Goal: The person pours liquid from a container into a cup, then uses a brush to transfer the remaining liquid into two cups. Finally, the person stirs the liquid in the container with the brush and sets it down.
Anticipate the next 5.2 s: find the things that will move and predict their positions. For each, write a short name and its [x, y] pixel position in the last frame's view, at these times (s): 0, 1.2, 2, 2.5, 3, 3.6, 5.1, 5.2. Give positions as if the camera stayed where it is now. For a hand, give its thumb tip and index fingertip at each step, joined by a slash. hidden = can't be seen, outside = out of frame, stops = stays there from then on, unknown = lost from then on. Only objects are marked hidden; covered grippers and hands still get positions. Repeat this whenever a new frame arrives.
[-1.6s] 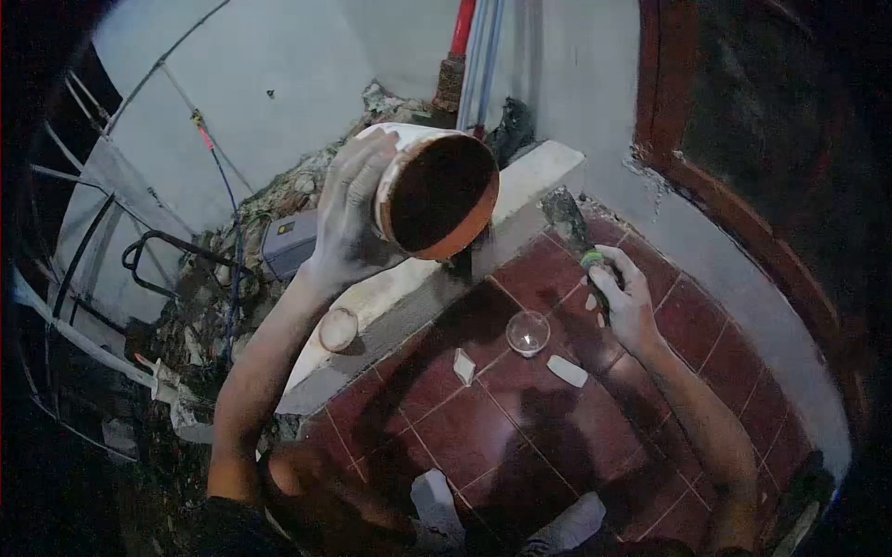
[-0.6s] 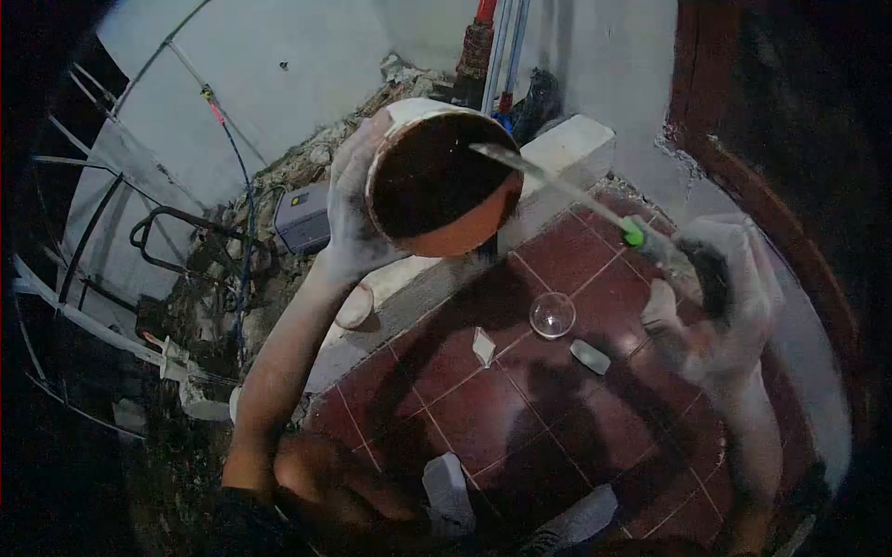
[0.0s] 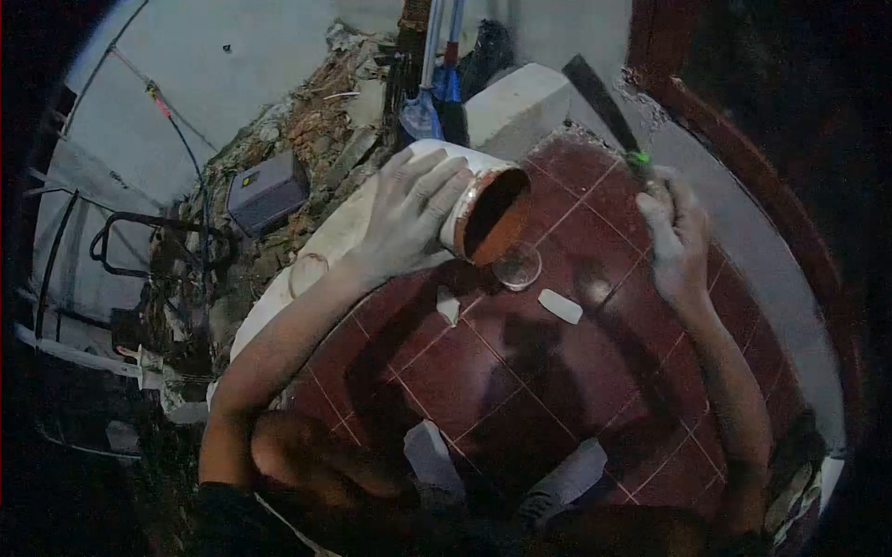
white container with brown-stained rim: [467, 199] [493, 223] stops
green-handled putty knife: [630, 148] [612, 202] [605, 195] [611, 199] [605, 198] [603, 200] [607, 205] [607, 206]
left hand: [464, 236]/[466, 175] [481, 247]/[521, 228] stops
right hand: [643, 197]/[643, 178] [614, 231]/[614, 228] [610, 225]/[610, 224] [610, 227]/[614, 221] [606, 227]/[609, 225] [606, 225]/[607, 223] [615, 226]/[609, 226] [618, 225]/[611, 227]

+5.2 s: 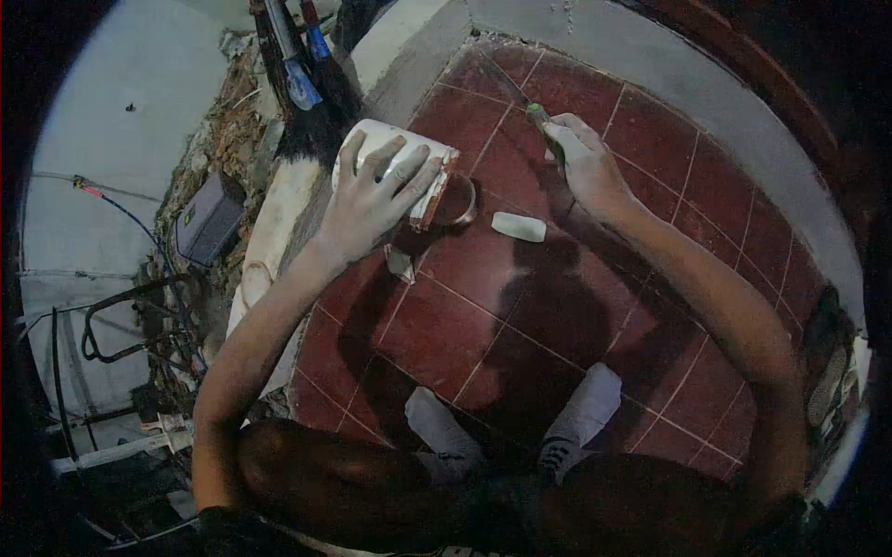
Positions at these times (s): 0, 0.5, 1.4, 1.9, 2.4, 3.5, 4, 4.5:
white container with brown-stained rim: [400, 171] [407, 178] [412, 176] [419, 177] [411, 177] [405, 178] [400, 179] [398, 181]
green-handled putty knife: [530, 106] [549, 131] [464, 181] [466, 194] [461, 186] [471, 191] [486, 198] [485, 188]
left hand: [402, 202]/[434, 160] [406, 221]/[429, 154] [409, 227]/[441, 152] [416, 227]/[445, 155] [421, 231]/[437, 156] [420, 218]/[444, 165] [413, 210]/[435, 167] [407, 215]/[435, 168]
right hand: [548, 125]/[544, 129] [571, 157]/[568, 154] [467, 200]/[466, 165] [469, 210]/[470, 183] [462, 207]/[466, 179] [484, 213]/[484, 181] [508, 221]/[509, 197] [507, 212]/[505, 177]

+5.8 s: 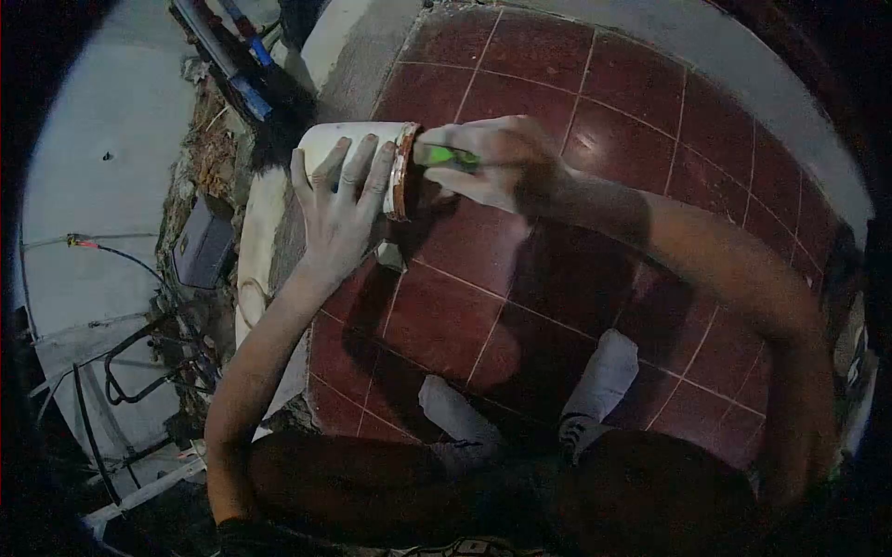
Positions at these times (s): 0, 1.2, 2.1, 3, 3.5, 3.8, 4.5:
green-handled putty knife: [422, 155] [430, 163] [443, 169] [475, 163] [472, 158] [416, 180] [463, 139]
left hand: [390, 207]/[388, 145] [388, 212]/[385, 146] [377, 206]/[380, 145] [363, 194]/[376, 146] [393, 210]/[369, 141] [393, 217]/[377, 140] [375, 194]/[333, 132]
right hand: [431, 179]/[427, 145] [451, 186]/[457, 151] [464, 188]/[476, 156] [487, 181]/[502, 156] [490, 161]/[503, 141] [427, 198]/[416, 165] [486, 163]/[478, 131]

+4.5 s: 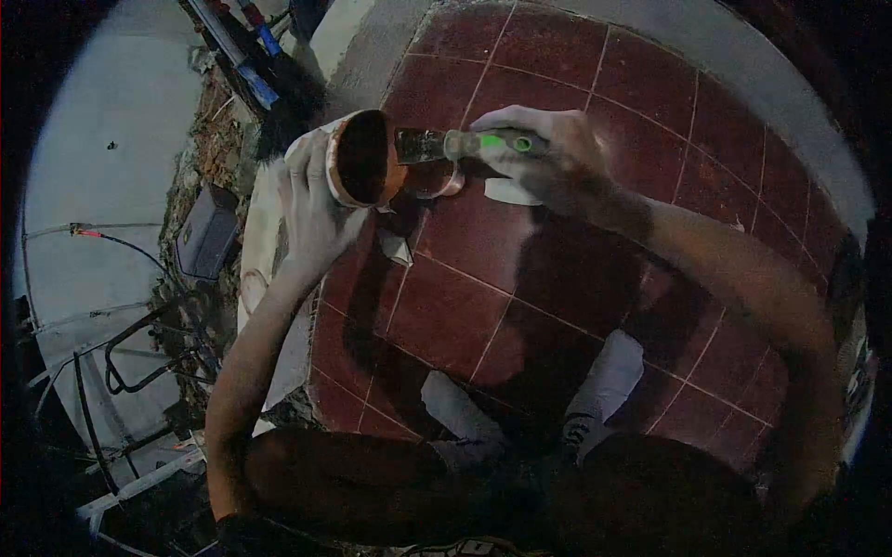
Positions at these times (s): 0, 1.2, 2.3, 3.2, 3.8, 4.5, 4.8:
green-handled putty knife: [459, 145] [393, 177] [411, 170] [418, 178] [398, 170] [420, 160] [405, 157]
left hand: [368, 198]/[323, 134] [358, 206]/[347, 151] [361, 210]/[339, 140] [367, 210]/[355, 152] [370, 220]/[356, 143] [373, 209]/[361, 130] [370, 207]/[354, 133]
right hand: [483, 173]/[476, 135] [427, 179]/[406, 162] [467, 188]/[435, 177] [448, 190]/[444, 183] [426, 185]/[409, 163] [448, 178]/[438, 164] [433, 169]/[429, 155]

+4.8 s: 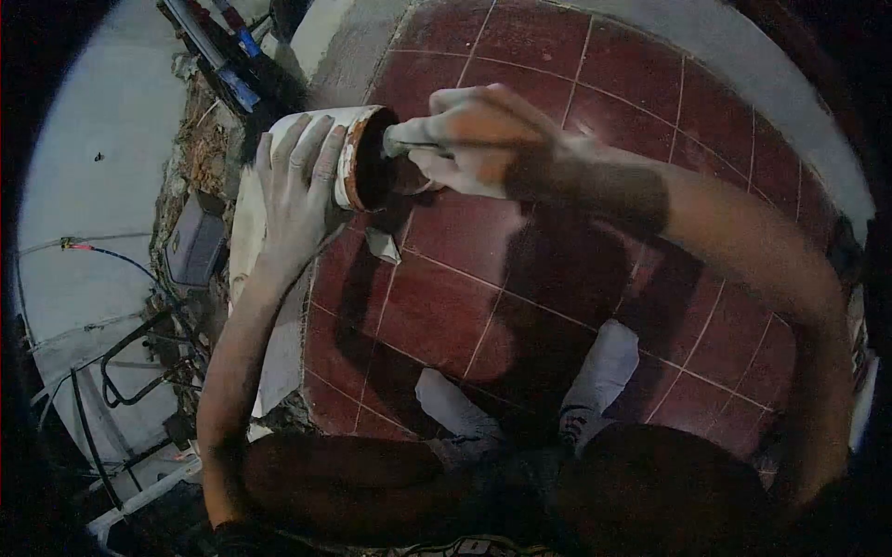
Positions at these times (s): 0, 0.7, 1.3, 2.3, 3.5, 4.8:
green-handled putty knife: [392, 143] [380, 147] [410, 148] [431, 135] [421, 138] [402, 105]
left hand: [358, 197]/[340, 122] [342, 204]/[326, 128] [356, 194]/[352, 125] [358, 198]/[329, 126] [343, 195]/[311, 115] [337, 190]/[308, 112]
right hand: [420, 154]/[416, 141] [408, 161]/[406, 148] [439, 167]/[426, 150] [475, 149]/[445, 124] [451, 164]/[434, 132] [418, 129]/[375, 107]

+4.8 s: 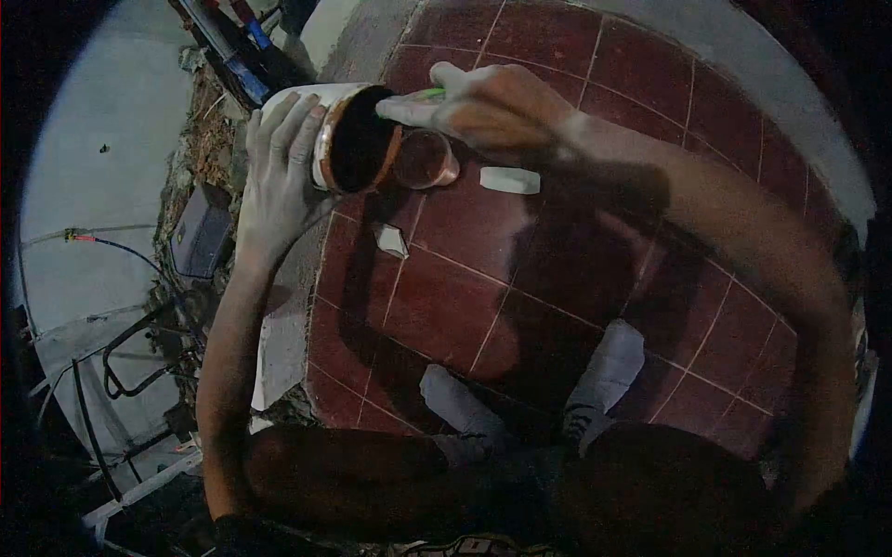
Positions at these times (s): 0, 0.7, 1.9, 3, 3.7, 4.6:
white container with brown-stained rim: [330, 136] [341, 139] [358, 142] [345, 133] [364, 148] [363, 141]
green-handled putty knife: [415, 97] [419, 151] [444, 122] [437, 134] [447, 145] [438, 170]
left hand: [346, 182]/[319, 102] [357, 181]/[356, 112] [365, 191]/[364, 109] [370, 183]/[354, 102] [374, 185]/[376, 128] [371, 168]/[393, 126]
right hand: [431, 122]/[388, 99] [454, 167]/[421, 150] [471, 135]/[450, 104] [450, 158]/[436, 123] [470, 162]/[447, 125] [488, 180]/[456, 162]

